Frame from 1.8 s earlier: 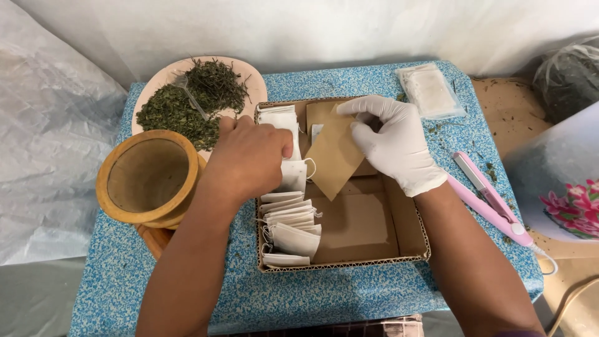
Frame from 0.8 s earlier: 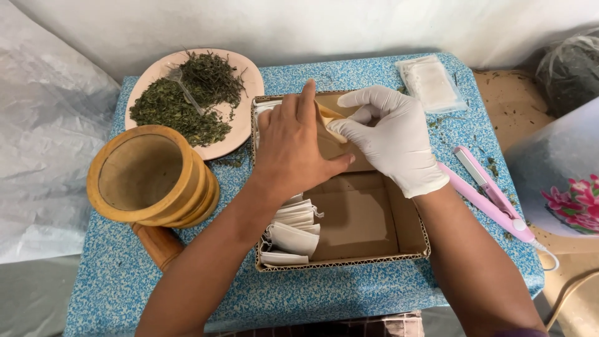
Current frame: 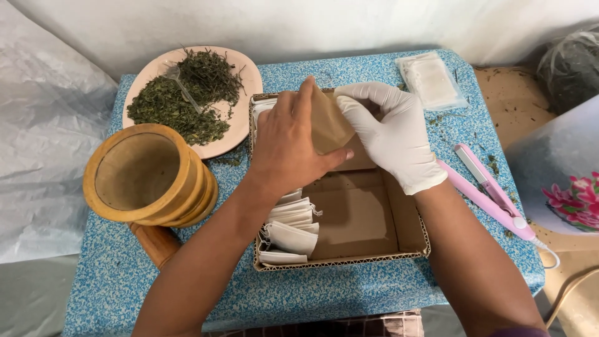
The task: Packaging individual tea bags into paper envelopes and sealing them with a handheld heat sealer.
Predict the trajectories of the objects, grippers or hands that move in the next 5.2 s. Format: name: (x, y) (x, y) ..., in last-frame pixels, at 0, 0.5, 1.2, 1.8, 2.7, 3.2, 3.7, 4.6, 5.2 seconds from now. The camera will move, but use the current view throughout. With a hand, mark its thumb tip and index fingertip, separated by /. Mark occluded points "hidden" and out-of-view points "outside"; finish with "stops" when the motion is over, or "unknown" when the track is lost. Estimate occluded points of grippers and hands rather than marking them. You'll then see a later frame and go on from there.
brown paper envelope: (329, 122) (327, 121) (331, 128) (332, 132) (330, 116) (342, 128) (322, 126) (334, 117) (339, 115)
left hand: (351, 155)/(312, 79) (352, 156)/(312, 79) (354, 157)/(332, 101) (353, 162)/(327, 111) (342, 165)/(318, 83) (353, 172)/(329, 84) (335, 137)/(313, 72) (346, 161)/(316, 80) (344, 165)/(321, 82)
right hand: (343, 101)/(335, 93) (347, 117)/(331, 100) (339, 112)/(341, 93) (332, 127)/(331, 113) (341, 106)/(343, 116) (355, 110)/(368, 127) (334, 120)/(341, 129) (343, 108)/(344, 122) (347, 101)/(346, 116)

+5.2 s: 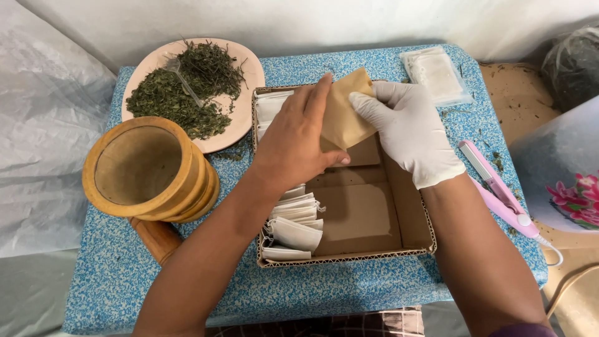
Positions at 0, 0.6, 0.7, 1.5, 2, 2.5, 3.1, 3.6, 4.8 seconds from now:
left hand: (349, 162)/(328, 76) (352, 153)/(330, 78) (348, 153)/(327, 78) (352, 151)/(325, 74) (350, 156)/(327, 73) (354, 162)/(325, 70) (355, 156)/(333, 77) (349, 152)/(325, 70) (342, 149)/(325, 72)
right hand: (354, 95)/(353, 111) (353, 98)/(392, 128) (349, 102)/(392, 128) (352, 100)/(350, 111) (353, 98)/(351, 110) (360, 93)/(355, 106) (345, 109)/(349, 127) (355, 100)/(361, 121) (355, 114)/(352, 101)

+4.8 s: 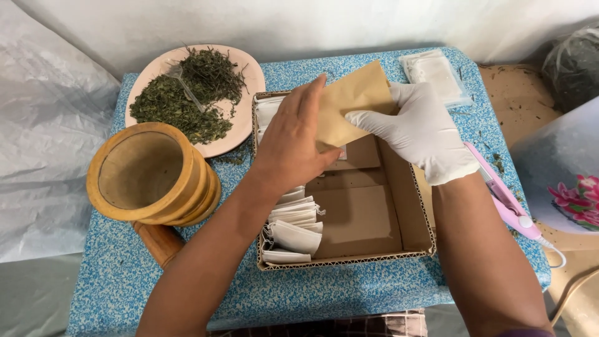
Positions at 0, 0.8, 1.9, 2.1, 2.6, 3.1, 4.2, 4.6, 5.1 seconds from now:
brown paper envelope: (350, 105) (353, 113) (337, 125) (338, 128) (330, 121) (322, 122) (312, 114) (309, 109) (333, 127)
flat white tea bag: hidden hidden hidden hidden hidden hidden (328, 166) (334, 155) (380, 77)
left hand: (340, 152)/(322, 76) (355, 170)/(338, 77) (338, 160)/(344, 93) (352, 170)/(342, 93) (354, 154)/(320, 87) (346, 154)/(309, 90) (349, 130)/(296, 80) (348, 125)/(292, 75) (361, 166)/(325, 99)
right hand: (352, 117)/(350, 104) (355, 119)/(366, 134) (357, 133)/(342, 129) (362, 126)/(340, 112) (363, 108)/(355, 108) (353, 143)/(358, 137) (354, 171)/(361, 154) (347, 162)/(357, 161) (397, 72)/(394, 64)

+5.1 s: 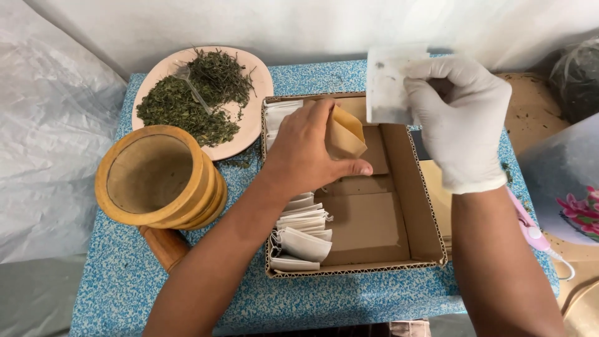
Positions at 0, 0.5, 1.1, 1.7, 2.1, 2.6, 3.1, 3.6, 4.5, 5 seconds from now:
flat white tea bag: (395, 85) (379, 83) (367, 89) (343, 90) (352, 87) (350, 85) (343, 91) (348, 93) (342, 100) (343, 97)
left hand: (373, 173)/(337, 105) (370, 166)/(337, 103) (370, 164)/(338, 106) (355, 156)/(324, 116) (370, 158)/(329, 112) (368, 154)/(331, 109) (360, 153)/(326, 100) (350, 158)/(324, 101) (357, 156)/(321, 96) (358, 157)/(320, 97)
right hand: (412, 81)/(409, 73) (379, 103)/(401, 64) (366, 114)/(389, 79) (349, 134)/(365, 94) (372, 118)/(371, 86) (367, 119)/(368, 85) (358, 125)/(353, 100) (355, 129)/(350, 103) (348, 133)/(342, 109) (349, 132)/(345, 107)

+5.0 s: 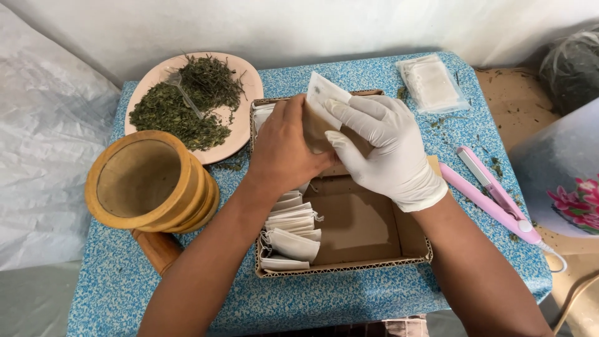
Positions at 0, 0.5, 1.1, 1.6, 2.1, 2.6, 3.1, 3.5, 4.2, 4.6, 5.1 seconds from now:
flat white tea bag: (326, 96) (325, 98) (319, 109) (316, 105) (314, 107) (315, 108) (325, 114) (323, 114) (334, 121) (339, 115) (327, 122)
left hand: (345, 155)/(306, 97) (346, 157)/(310, 97) (341, 155)/(313, 101) (340, 157)/(310, 100) (340, 158)/(308, 97) (341, 155)/(312, 102) (341, 158)/(313, 101) (351, 163)/(311, 98) (355, 169)/(321, 100) (340, 163)/(317, 92) (333, 158)/(309, 86)
right hand: (333, 131)/(327, 106) (329, 137)/(320, 109) (325, 141)/(314, 103) (326, 140)/(313, 104) (326, 140)/(310, 105) (328, 136)/(311, 108) (329, 132)/(322, 99) (331, 132)/(328, 107) (328, 140)/(334, 89) (334, 126)/(339, 82) (331, 131)/(329, 94)

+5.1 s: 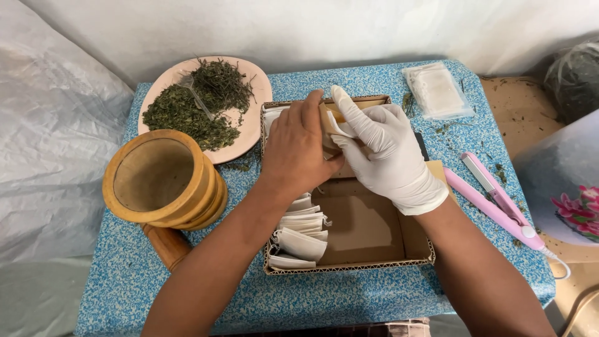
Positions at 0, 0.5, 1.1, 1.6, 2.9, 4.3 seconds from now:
right hand: (338, 133)/(338, 98) (343, 132)/(347, 84) (348, 131)/(344, 84) (348, 131)/(342, 86) (347, 135)/(353, 81) (344, 134)/(350, 83)

